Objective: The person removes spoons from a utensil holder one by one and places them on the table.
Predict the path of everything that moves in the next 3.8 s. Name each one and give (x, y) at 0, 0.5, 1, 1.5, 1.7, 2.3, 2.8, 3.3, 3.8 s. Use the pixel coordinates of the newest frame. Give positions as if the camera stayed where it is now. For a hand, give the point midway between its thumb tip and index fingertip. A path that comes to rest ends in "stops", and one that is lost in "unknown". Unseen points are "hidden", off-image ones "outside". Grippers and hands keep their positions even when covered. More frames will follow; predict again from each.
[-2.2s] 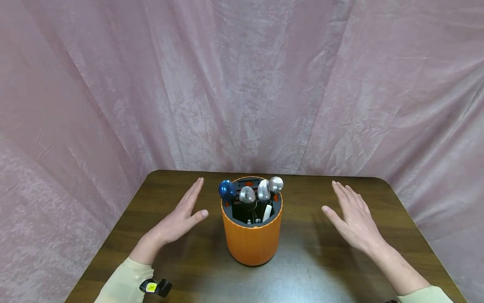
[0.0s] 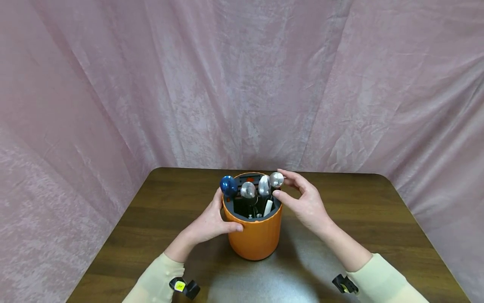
spoon with flat white handle: (271, 199) (271, 199) (271, 198) (270, 197) (271, 196) (273, 187) (281, 175) (297, 167) (316, 164)
right hand: (273, 181) (272, 182) (272, 181) (271, 180) (271, 178) (276, 168) (290, 155) (308, 146) (329, 144)

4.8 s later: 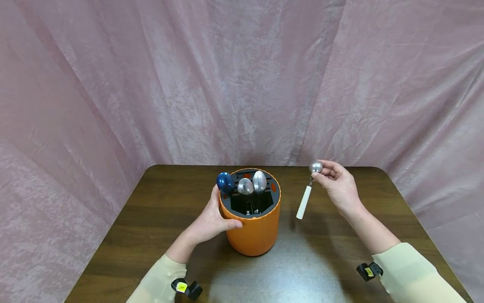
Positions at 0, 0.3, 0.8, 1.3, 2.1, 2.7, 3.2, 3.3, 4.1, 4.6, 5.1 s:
spoon with flat white handle: (308, 190) (307, 198) (303, 219) (299, 230) (300, 234) stops
right hand: (311, 168) (308, 176) (300, 194) (294, 205) (294, 211) (295, 212) (297, 212) (298, 212) (305, 182) (299, 173) (285, 170)

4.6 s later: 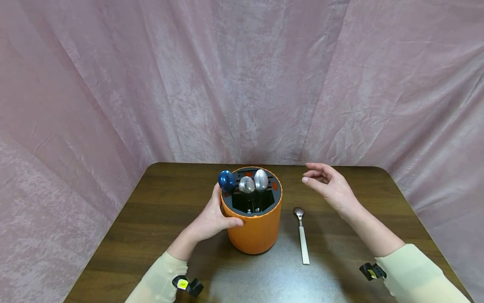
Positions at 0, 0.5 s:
right hand: (301, 172) (287, 169)

